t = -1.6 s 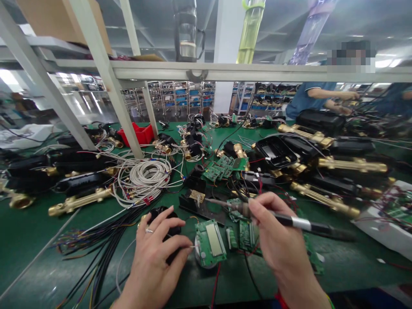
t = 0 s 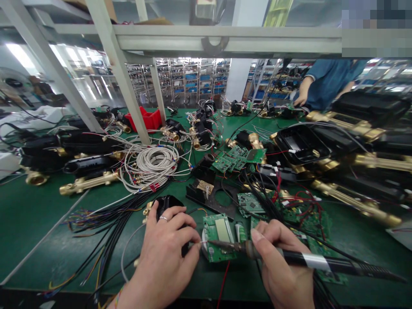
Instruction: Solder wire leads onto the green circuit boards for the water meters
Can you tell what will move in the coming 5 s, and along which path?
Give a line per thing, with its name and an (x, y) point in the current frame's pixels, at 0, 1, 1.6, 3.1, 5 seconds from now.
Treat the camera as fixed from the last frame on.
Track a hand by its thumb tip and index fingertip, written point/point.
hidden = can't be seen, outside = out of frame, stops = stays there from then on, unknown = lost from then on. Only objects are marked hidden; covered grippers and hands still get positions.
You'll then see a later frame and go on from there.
soldering iron: (282, 256) (288, 256) (296, 260) (279, 257) (262, 308)
green circuit board with LCD: (220, 237) (220, 237) (220, 237) (220, 237) (211, 269)
right hand: (254, 227)/(265, 257) (261, 227)/(272, 257) (267, 228)/(278, 261) (253, 230)/(265, 259) (218, 244)/(221, 239)

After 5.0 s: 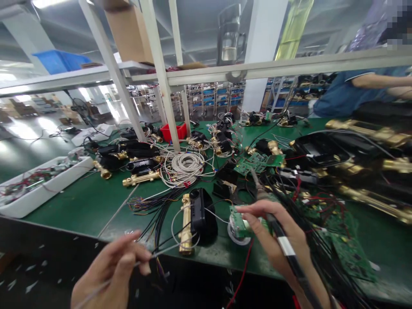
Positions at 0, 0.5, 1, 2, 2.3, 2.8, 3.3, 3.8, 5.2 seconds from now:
soldering iron: (275, 226) (214, 209) (215, 206) (215, 205) (215, 205) (220, 209) (240, 214) (258, 221) (304, 225)
thin gray wire lead: hidden (152, 218) (172, 268) (173, 256) (175, 258) (179, 253) (213, 209) (179, 228) (181, 229)
right hand: (246, 214)/(248, 211) (217, 215)/(203, 201) (220, 214)/(202, 198) (219, 214)/(204, 199) (221, 213)/(204, 201) (219, 214)/(208, 205) (231, 210)/(224, 209) (241, 216)/(239, 212) (323, 222)/(283, 201)

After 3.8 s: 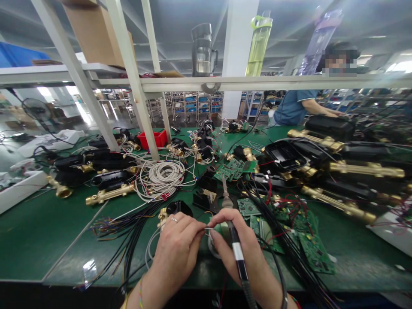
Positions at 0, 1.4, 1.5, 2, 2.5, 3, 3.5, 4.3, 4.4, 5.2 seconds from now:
soldering iron: (234, 233) (273, 234) (278, 232) (280, 238) (270, 236) (267, 236) (268, 236) (282, 238) (282, 238) (276, 239)
left hand: (201, 229)/(206, 232) (206, 230)/(208, 240) stops
right hand: (217, 229)/(215, 225) (288, 228)/(255, 210) (296, 225)/(261, 215) (262, 215)/(275, 240) (251, 215)/(265, 239) (249, 216)/(263, 238) (250, 216)/(264, 239) (265, 216)/(278, 241) (265, 215)/(279, 241) (258, 217)/(271, 241)

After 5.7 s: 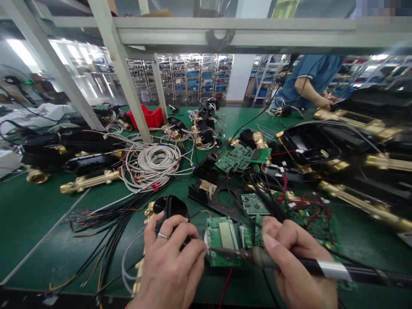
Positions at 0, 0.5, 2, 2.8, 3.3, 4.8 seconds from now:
soldering iron: (290, 263) (287, 261) (306, 266) (289, 264) (285, 261) (307, 265)
left hand: (205, 240)/(208, 251) (202, 241)/(207, 251) (202, 241)/(207, 252) (200, 239)/(201, 249) (196, 238)/(200, 247) (197, 237)/(201, 248)
right hand: (265, 230)/(283, 262) (261, 228)/(281, 262) (278, 229)/(297, 265) (264, 230)/(282, 264) (261, 228)/(279, 261) (279, 227)/(301, 265)

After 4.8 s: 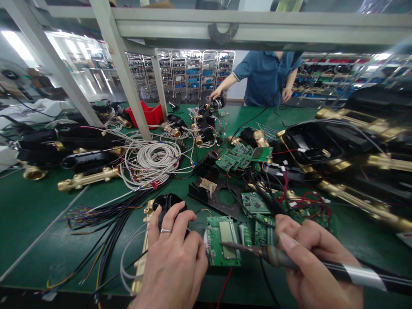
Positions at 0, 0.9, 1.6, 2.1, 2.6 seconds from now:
soldering iron: (310, 265) (318, 267) (343, 292) (317, 276) (307, 269)
left hand: (197, 236)/(202, 246) (199, 239)/(202, 248) (199, 235)/(201, 235) (197, 233)/(205, 240) (196, 232)/(202, 241)
right hand: (281, 227)/(303, 266) (286, 227)/(309, 266) (309, 238)/(327, 285) (288, 232)/(304, 273) (282, 230)/(297, 268)

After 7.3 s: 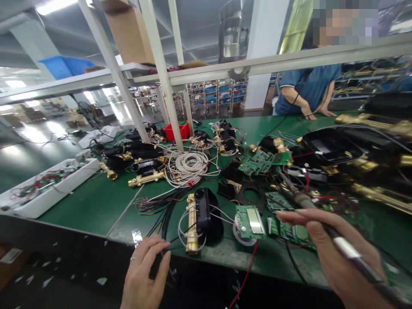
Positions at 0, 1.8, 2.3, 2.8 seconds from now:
soldering iron: (325, 226) hidden (288, 204) (254, 208)
coiled white sensor cable: hidden (192, 162) (166, 124) (157, 158)
left hand: (166, 253)/(168, 246) (206, 161)/(202, 161) (155, 106)/(152, 123) (103, 119)/(107, 158)

